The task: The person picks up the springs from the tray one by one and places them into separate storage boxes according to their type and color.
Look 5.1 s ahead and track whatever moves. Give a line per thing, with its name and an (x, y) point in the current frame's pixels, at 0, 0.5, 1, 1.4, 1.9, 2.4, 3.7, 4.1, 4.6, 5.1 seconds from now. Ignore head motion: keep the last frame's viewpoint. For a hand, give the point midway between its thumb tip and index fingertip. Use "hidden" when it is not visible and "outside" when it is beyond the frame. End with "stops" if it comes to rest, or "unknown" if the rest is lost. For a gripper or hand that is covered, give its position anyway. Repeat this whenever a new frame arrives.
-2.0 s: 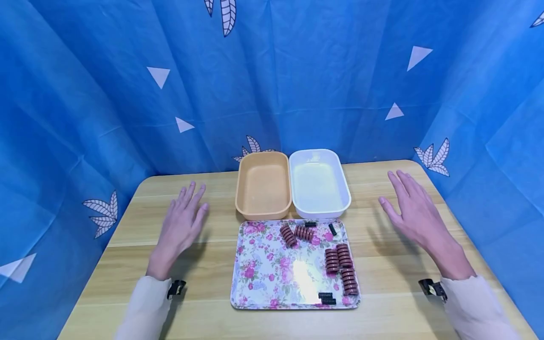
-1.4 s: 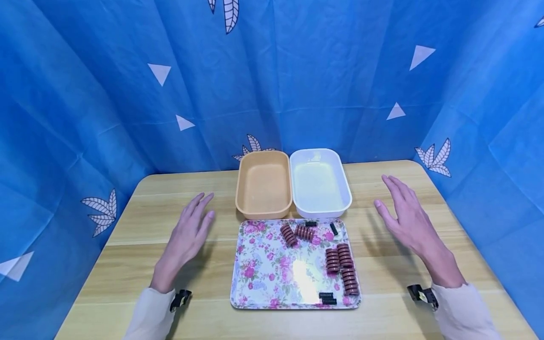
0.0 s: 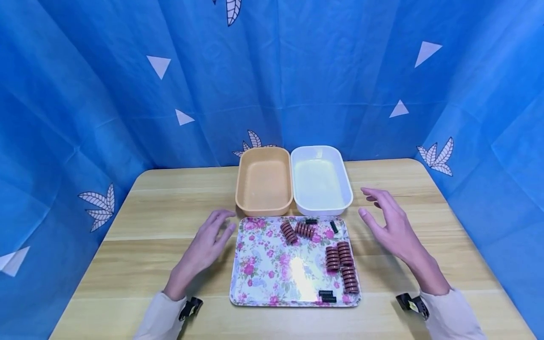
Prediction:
large brown spring: (332, 259) (332, 259) (332, 259) (332, 259) (332, 259) (332, 259) (332, 259) (332, 259) (333, 252) (334, 239)
left hand: (230, 220) (238, 227) (239, 231) (239, 232) stops
right hand: (359, 200) (351, 209) (345, 216) (339, 226) (333, 235) (334, 248) (327, 259) (327, 259) (329, 251) (330, 241)

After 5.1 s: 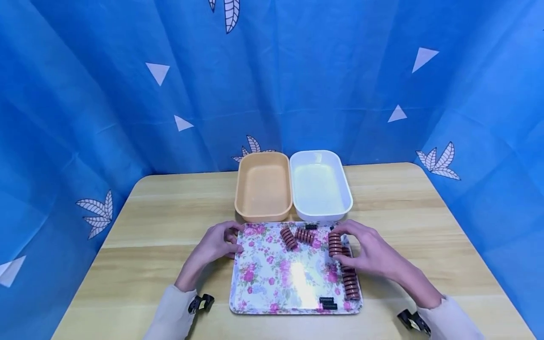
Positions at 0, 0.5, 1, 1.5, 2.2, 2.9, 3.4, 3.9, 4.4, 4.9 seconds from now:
large brown spring: (335, 245) (331, 231) (321, 219) (313, 210) (304, 197) (307, 194) (306, 195) (306, 197) (309, 201) (309, 204)
right hand: (330, 246) (326, 232) (317, 221) (309, 211) (301, 198) (302, 195) (301, 196) (301, 197) (303, 203) (304, 205)

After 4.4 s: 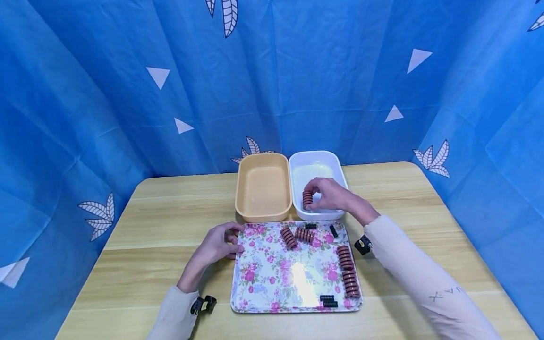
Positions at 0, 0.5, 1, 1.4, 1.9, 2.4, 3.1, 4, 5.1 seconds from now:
right hand: (303, 202) (303, 205) (302, 201) (305, 198) (309, 203) (312, 217) (316, 245) (318, 273) (324, 297)

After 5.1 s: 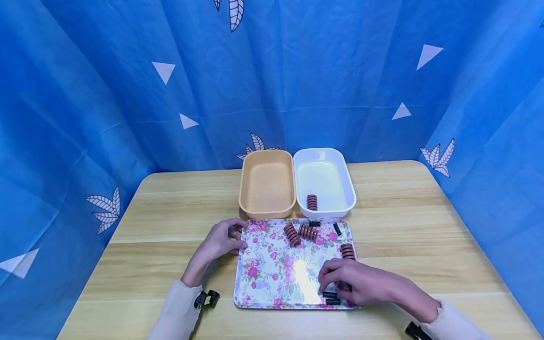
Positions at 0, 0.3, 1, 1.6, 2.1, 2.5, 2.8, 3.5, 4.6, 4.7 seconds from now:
small dark green spring: (329, 295) (330, 294) (328, 287) (323, 280) (322, 274) (320, 266) (319, 260) (315, 244) (305, 217) (304, 215)
right hand: (327, 295) (327, 295) (323, 290) (319, 283) (318, 276) (317, 268) (316, 263) (312, 246) (301, 219) (301, 217)

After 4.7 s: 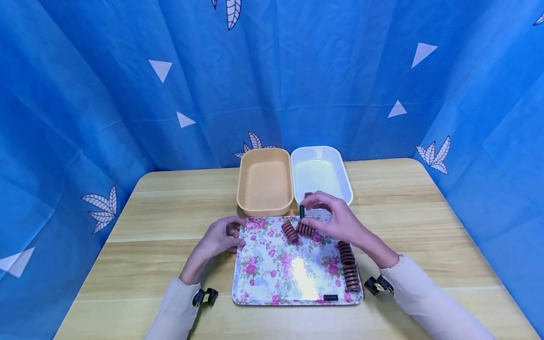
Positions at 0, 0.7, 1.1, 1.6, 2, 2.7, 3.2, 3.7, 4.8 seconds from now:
small dark green spring: (302, 212) (293, 199) (290, 193) (282, 187) (278, 185) (279, 190) (280, 190) (279, 207) (279, 207)
right hand: (298, 214) (290, 202) (287, 195) (279, 189) (275, 187) (276, 191) (276, 192) (276, 192) (288, 203)

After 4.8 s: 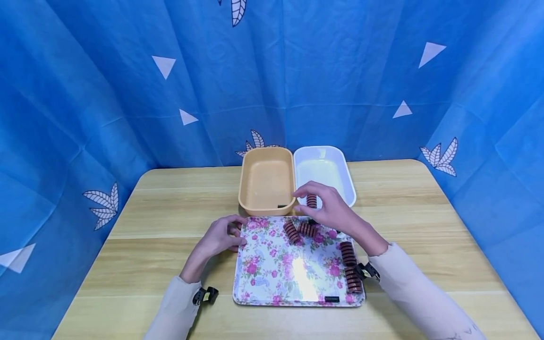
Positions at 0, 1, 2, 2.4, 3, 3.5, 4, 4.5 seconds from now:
right hand: (291, 204) (305, 223) (327, 239) (332, 243) (340, 253) stops

